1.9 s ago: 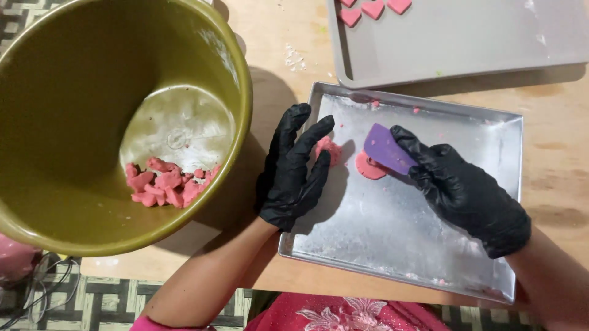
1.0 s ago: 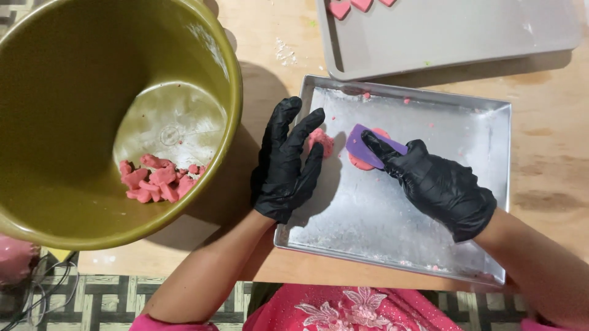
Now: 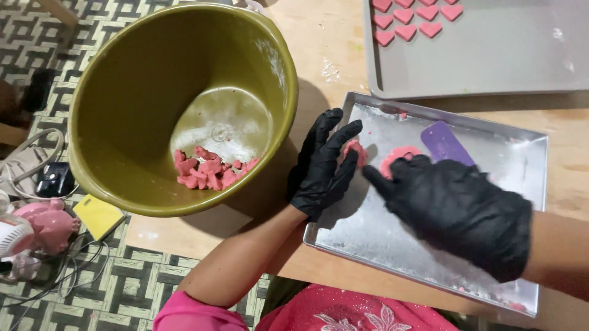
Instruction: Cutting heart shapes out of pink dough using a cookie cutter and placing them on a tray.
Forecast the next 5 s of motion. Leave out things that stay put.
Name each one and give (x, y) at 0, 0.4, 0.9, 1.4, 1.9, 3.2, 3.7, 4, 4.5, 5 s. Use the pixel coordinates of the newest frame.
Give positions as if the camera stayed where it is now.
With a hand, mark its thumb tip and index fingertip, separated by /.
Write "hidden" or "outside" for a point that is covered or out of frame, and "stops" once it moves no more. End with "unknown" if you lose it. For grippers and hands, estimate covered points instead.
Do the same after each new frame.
left hand: (351, 150)/(356, 125) (354, 142)/(355, 116) (351, 143)/(353, 115) (332, 155)/(340, 113) (345, 151)/(349, 112) (325, 162)/(347, 118) (325, 162)/(348, 116) (326, 160)/(347, 114) (341, 153)/(348, 110) (348, 164)/(364, 127)
right hand: (406, 186)/(362, 157) (398, 173)/(335, 137) (506, 111)/(448, 68) (422, 154)/(409, 123) (424, 154)/(407, 123) (441, 166)/(414, 133) (435, 171)/(414, 132) (435, 169)/(417, 131) (425, 166)/(421, 139) (426, 174)/(421, 143)

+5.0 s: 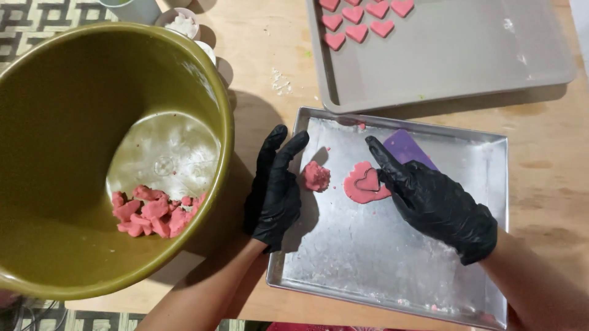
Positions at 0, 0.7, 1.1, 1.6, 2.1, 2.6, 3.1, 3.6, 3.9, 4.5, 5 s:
curved pink dough scrap: hidden hidden hidden hidden hidden (368, 201) (357, 203) (372, 206) (381, 206) (369, 213) (345, 251)
small pink dough scrap: hidden hidden hidden (344, 177) (342, 181) (341, 187) (337, 196) (337, 201) stops
left hand: (307, 189)/(318, 149) (287, 185)/(299, 143) (287, 185)/(299, 143) (288, 184)/(301, 141) (286, 187)/(299, 142) (291, 184)/(306, 142) (292, 182)/(306, 142) (291, 178)/(306, 141) (288, 184)/(304, 141) (291, 178)/(299, 137) (292, 173)/(280, 134)
right hand: (389, 192)/(380, 161) (353, 187)/(346, 151) (345, 199)/(332, 158) (344, 199)/(332, 157) (340, 201)/(330, 161) (349, 216)/(347, 159) (345, 232)/(339, 172) (368, 216)/(363, 149) (411, 198)/(398, 147) (377, 261)/(373, 181) (379, 207)/(364, 158)

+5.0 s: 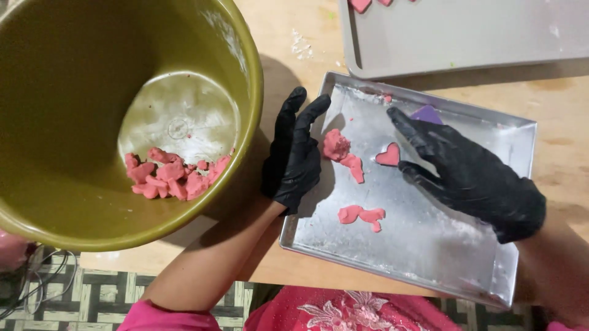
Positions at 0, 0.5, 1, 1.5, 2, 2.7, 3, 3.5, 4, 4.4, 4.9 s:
metal heart cookie cutter: (388, 156) (380, 160) hidden hidden hidden hidden hidden hidden (386, 194) (432, 153) (418, 121)
pink dough heart: (388, 156) (381, 159) hidden hidden hidden hidden hidden hidden hidden (448, 159) (436, 127)
left hand: (313, 136)/(301, 94) (308, 144)/(319, 100) (307, 146)/(322, 101) (306, 149)/(322, 101) (306, 147)/(323, 102) (304, 153)/(327, 106) (305, 149)/(326, 106) (306, 151)/(327, 104) (307, 146)/(325, 103) (324, 136)/(338, 98) (416, 154)/(407, 84)
right hand: (402, 172)/(394, 119) (390, 172)/(372, 149) (385, 172)/(371, 161) (400, 167)/(371, 150) (398, 169)/(373, 150) (402, 168)/(382, 147) (405, 165)/(385, 143) (398, 173)/(382, 155) (393, 213)/(375, 200) (449, 159)/(424, 134) (435, 131)/(411, 75)

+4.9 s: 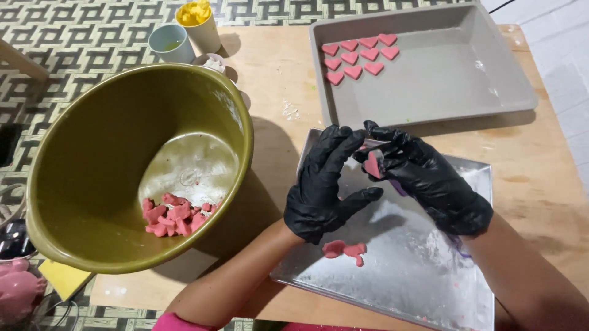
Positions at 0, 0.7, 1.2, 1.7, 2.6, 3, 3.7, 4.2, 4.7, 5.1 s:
metal heart cookie cutter: (375, 164) hidden hidden hidden hidden hidden hidden (379, 176) (378, 176) (372, 184)
pink dough heart: (372, 165) hidden hidden hidden hidden hidden hidden (384, 174) (382, 174) hidden
left hand: (376, 189)/(359, 136) (375, 188)/(366, 156) (388, 191)/(388, 163) (389, 191)/(392, 170) (383, 185)/(389, 168) (386, 183)/(383, 157) (388, 187)/(387, 164) (387, 189)/(380, 151) (384, 192)/(378, 159) (380, 190)/(373, 160)
right hand: (384, 169)/(367, 130) (362, 188)/(365, 133) (368, 176)/(351, 146) (369, 183)/(354, 158) (373, 184)/(359, 161) (375, 180)/(363, 145) (372, 179)/(367, 158) (372, 175)/(366, 153) (369, 178)/(365, 147) (373, 178)/(367, 147)

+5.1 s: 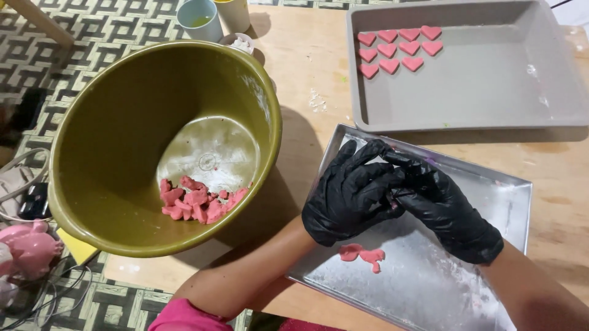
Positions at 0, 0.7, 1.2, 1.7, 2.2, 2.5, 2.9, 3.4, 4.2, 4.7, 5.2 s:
metal heart cookie cutter: (392, 197) (391, 199) (396, 189) (396, 188) hidden hidden hidden (401, 188) (400, 191) (392, 191) (388, 188)
pink dough heart: hidden hidden (402, 188) (403, 187) hidden hidden hidden (407, 185) (396, 188) (390, 190) (388, 187)
right hand: (394, 190)/(391, 155) (390, 188)/(389, 156) (388, 186)/(388, 154) (389, 191)/(390, 159) (395, 191)/(391, 155) (395, 190)/(388, 149) (392, 191)/(390, 153) (394, 185)/(392, 157) (395, 190)/(389, 150) (399, 177)/(391, 147) (396, 175)/(381, 153)

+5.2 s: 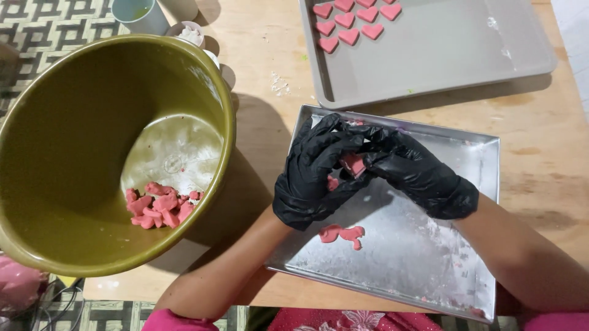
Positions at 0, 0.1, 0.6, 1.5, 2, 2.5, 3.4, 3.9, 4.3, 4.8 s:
metal heart cookie cutter: (354, 165) (355, 168) (357, 171) hidden hidden (359, 164) (304, 166) stops
pink dough heart: (353, 165) (354, 167) (356, 171) hidden hidden (357, 163) (416, 65) (397, 24) (391, 32) (389, 29)
left hand: (368, 176)/(362, 139) (368, 177)/(363, 141) (370, 182)/(365, 149) (371, 172)/(366, 148) (374, 173)/(369, 148) (370, 172)/(365, 140) (319, 173)/(310, 144) (312, 180)/(300, 151) (312, 180)/(303, 153) (314, 180)/(306, 156)
right hand: (359, 151)/(343, 131) (359, 154)/(346, 136) (359, 160)/(351, 137) (357, 158)/(354, 130) (357, 160)/(351, 135) (365, 153)/(357, 119) (424, 66)/(421, 29) (405, 25)/(397, 2) (397, 29)/outside (391, 30)/outside

